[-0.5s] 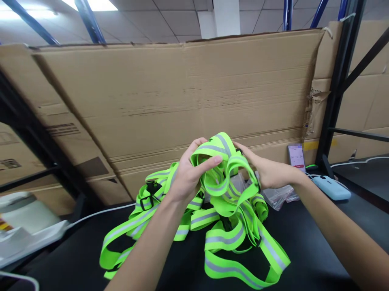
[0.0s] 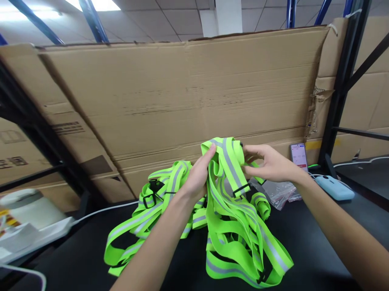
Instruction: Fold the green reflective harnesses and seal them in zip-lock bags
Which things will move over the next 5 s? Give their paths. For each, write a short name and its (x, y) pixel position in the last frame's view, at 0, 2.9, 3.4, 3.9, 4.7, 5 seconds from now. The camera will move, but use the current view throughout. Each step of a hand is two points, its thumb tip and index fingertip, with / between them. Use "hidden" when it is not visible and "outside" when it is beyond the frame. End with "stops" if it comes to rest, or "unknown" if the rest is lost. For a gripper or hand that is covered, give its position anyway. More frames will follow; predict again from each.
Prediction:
green reflective harness: (237, 209) (259, 213) (257, 226) (234, 207) (238, 185) (231, 164)
left hand: (216, 144)/(227, 149) (240, 167)/(247, 158) (230, 192)/(226, 192) (216, 175)/(196, 183) (205, 147)/(200, 150) (194, 138)/(191, 139)

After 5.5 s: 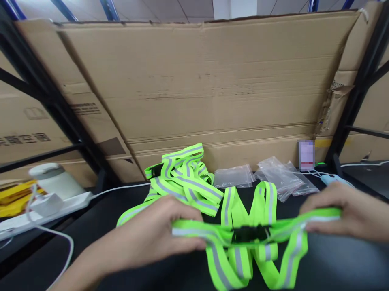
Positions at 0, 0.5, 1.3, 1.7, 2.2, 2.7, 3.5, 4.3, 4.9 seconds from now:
green reflective harness: (252, 234) (250, 249) (249, 240) (241, 209) (245, 213) (247, 219) (246, 223) (247, 226) (248, 226)
right hand: (308, 232)/(301, 229) (275, 224)/(287, 237) (259, 169)/(256, 177) (245, 157)/(245, 155) (254, 221)/(257, 212) (256, 234)/(270, 223) (256, 240)/(262, 230) (259, 235)/(269, 232) (260, 237)/(266, 227)

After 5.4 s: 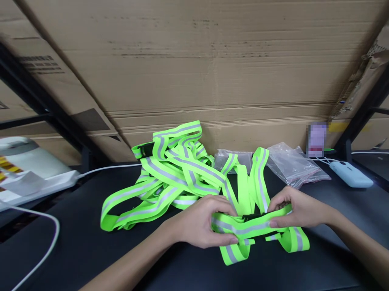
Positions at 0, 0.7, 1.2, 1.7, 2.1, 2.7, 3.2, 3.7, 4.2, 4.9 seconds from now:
green reflective harness: (252, 214) (258, 210) (258, 226) (258, 243) (254, 227) (254, 232) (253, 233) (263, 240) (264, 223) (261, 227)
left hand: (239, 245)/(238, 227) (234, 233)/(236, 231) unknown
right hand: (269, 229)/(272, 227) (292, 227)/(285, 229) unknown

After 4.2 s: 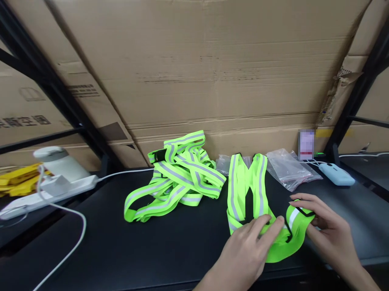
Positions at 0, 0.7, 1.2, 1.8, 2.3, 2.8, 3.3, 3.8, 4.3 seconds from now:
green reflective harness: (255, 212) (253, 214) (248, 212) (248, 215) (249, 215) (251, 215) (250, 211) (252, 210) (253, 215)
left hand: (269, 239)/(283, 222) (257, 246)/(266, 243) (233, 244)/(231, 238) (233, 246)/(238, 236) (230, 255)/(242, 238) (233, 244)/(244, 236) (237, 226)/(246, 227) (240, 254)/(246, 232) (243, 245)/(246, 223)
right hand: (302, 219)/(291, 209) (284, 220)/(264, 215) (250, 224)/(234, 229) (251, 226)/(253, 225) (283, 261)/(259, 240) (288, 264)/(261, 237) (280, 244)/(258, 232) (274, 242)/(260, 233) (275, 245)/(265, 224)

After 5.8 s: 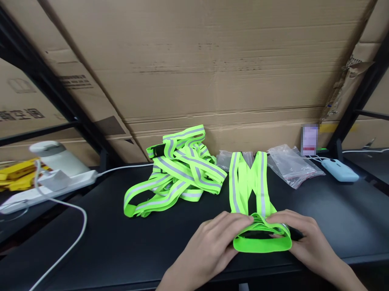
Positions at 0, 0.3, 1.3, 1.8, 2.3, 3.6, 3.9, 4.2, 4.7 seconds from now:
green reflective harness: (254, 209) (253, 210) (251, 219) (254, 226) (253, 224) (254, 225) (251, 228) (250, 228) (249, 225)
left hand: (237, 237)/(252, 220) (242, 233)/(247, 220) (240, 238)/(244, 213) (237, 267)/(248, 233) (234, 261)/(245, 232) (240, 244)/(237, 227) (240, 233)/(237, 224) (239, 230)/(234, 216) (236, 226)/(239, 222)
right hand: (276, 231)/(266, 224) (271, 237)/(264, 219) (271, 236)/(264, 231) (279, 269)/(264, 234) (279, 254)/(265, 232) (268, 234)/(271, 221) (269, 232)/(272, 230) (266, 229)/(268, 224) (267, 224)/(264, 225)

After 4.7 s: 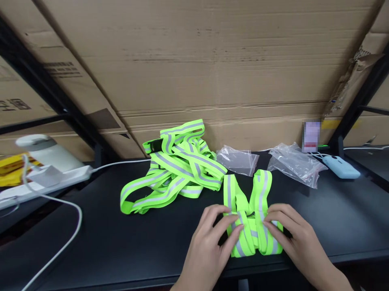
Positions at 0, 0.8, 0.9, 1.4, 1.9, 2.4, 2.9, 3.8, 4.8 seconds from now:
green reflective harness: (250, 222) (254, 225) (254, 227) (251, 224) (252, 228) (255, 231) (250, 233) (253, 216) (250, 197)
left hand: (237, 223)/(240, 219) (240, 241)/(243, 224) (241, 233)/(241, 221) (240, 215)/(237, 210) (244, 215)/(243, 196) (250, 218)/(247, 195) (242, 258)/(248, 222) (242, 213)/(233, 216) (243, 197)/(245, 184)
right hand: (268, 221)/(265, 222) (270, 240)/(265, 228) (269, 232)/(268, 226) (265, 215)/(266, 206) (263, 221)/(260, 212) (263, 226)/(258, 220) (259, 222)/(254, 218) (262, 215)/(261, 190) (256, 198)/(256, 191)

